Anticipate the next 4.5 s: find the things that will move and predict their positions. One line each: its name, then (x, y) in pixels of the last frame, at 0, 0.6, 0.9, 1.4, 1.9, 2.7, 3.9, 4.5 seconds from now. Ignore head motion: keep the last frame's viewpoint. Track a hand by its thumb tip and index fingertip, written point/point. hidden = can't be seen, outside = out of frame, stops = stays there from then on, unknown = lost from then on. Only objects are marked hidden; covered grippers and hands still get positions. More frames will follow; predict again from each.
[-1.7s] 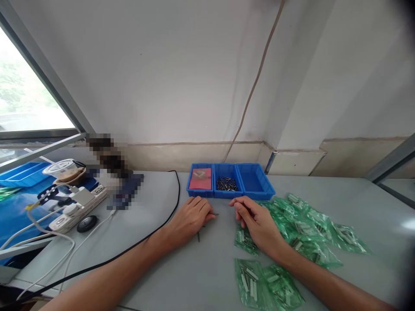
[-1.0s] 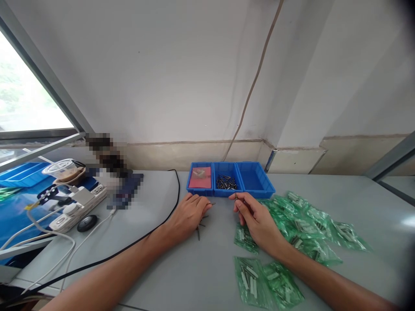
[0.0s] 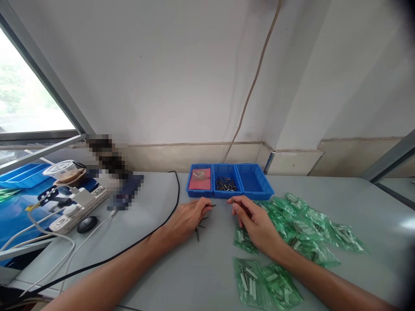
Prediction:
left hand: (210, 209)/(209, 208) (210, 210)/(210, 210) (206, 207)/(211, 208) (205, 211)/(214, 209) (208, 210)/(213, 210) (207, 205)/(210, 203) (207, 205)/(211, 199) (212, 208)/(214, 208)

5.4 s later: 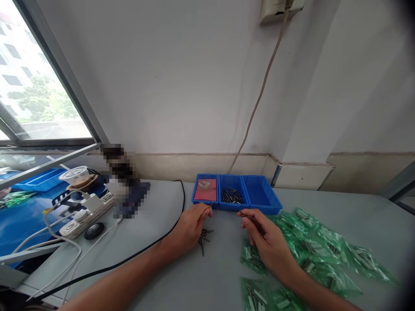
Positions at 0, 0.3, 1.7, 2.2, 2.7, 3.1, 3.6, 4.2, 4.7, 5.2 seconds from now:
dark metal screw: (210, 207) (206, 204) hidden hidden hidden (196, 208) (195, 208) hidden hidden hidden
left hand: (207, 209)/(210, 218) (206, 206)/(201, 219) (204, 202)/(199, 214) (205, 201)/(202, 212) (204, 199)/(201, 211) (199, 197)/(196, 210) (200, 197)/(196, 209) (202, 199)/(198, 216) (205, 202)/(199, 217) (208, 204)/(204, 221)

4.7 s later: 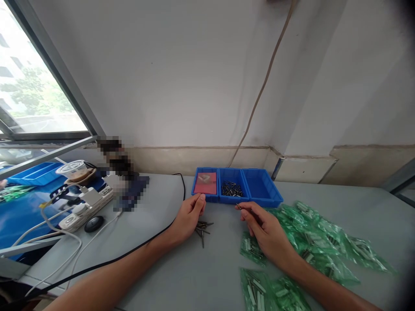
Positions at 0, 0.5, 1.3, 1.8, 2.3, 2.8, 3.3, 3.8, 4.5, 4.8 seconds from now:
small bunch of dark screws: (202, 229) (202, 229) (204, 241) (200, 242) (210, 225) (208, 226) (207, 235) (207, 235) hidden hidden
left hand: (205, 195)/(199, 210) (208, 197)/(204, 214) (220, 221)/(218, 222) (220, 222)/(216, 222) (223, 229)/(214, 223) (222, 229)/(215, 228) (218, 221)/(218, 227) (217, 222)/(218, 226) (223, 238)/(221, 228) (219, 225)/(217, 226)

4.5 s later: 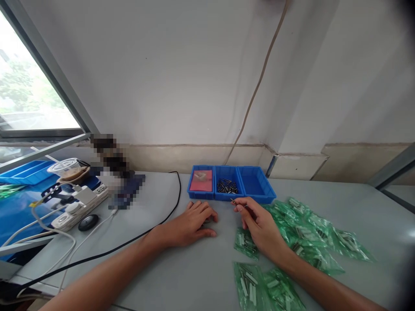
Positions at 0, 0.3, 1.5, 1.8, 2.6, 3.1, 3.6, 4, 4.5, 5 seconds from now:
left hand: (218, 233)/(216, 224) (214, 221)/(213, 222) (213, 219)/(214, 221) (215, 222)/(209, 221) (212, 217)/(209, 219) (209, 213)/(213, 217) (214, 221)/(213, 218) (214, 221)/(211, 219) (214, 221)/(208, 221) (214, 222)/(206, 222)

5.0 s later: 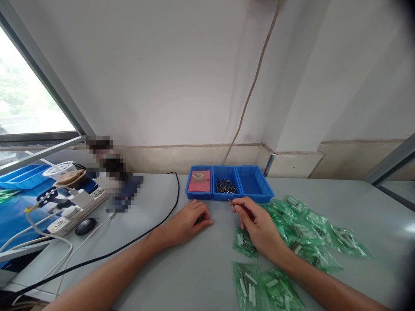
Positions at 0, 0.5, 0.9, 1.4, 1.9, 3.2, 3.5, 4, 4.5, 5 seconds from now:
left hand: (213, 222)/(204, 223) (212, 223)/(205, 223) (211, 223)/(205, 222) (212, 222)/(206, 222) (212, 220)/(206, 222) (211, 221)/(207, 222) (212, 221)/(207, 223) (213, 222)/(208, 223) (211, 221)/(207, 221) (211, 221)/(212, 215)

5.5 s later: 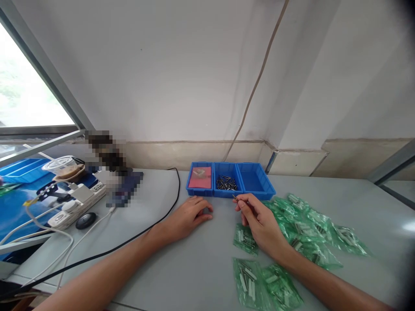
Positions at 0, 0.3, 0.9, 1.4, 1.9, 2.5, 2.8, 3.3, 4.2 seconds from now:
dark metal screw: (236, 199) (236, 198) (238, 200) hidden hidden hidden hidden (212, 220) hidden
left hand: (211, 216)/(212, 213) (211, 217)/(212, 213) (211, 217)/(212, 213) (211, 217)/(210, 212) (210, 218)/(200, 210) (209, 211)/(199, 211) (212, 216)/(207, 212) stops
right hand: (239, 200)/(234, 202) (240, 201)/(234, 202) (238, 202)/(238, 203) (241, 194)/(242, 207) (241, 191)/(237, 192) (233, 201)/(229, 203) (225, 213)/(222, 217) (219, 237)/(210, 233) (216, 241)/(203, 223)

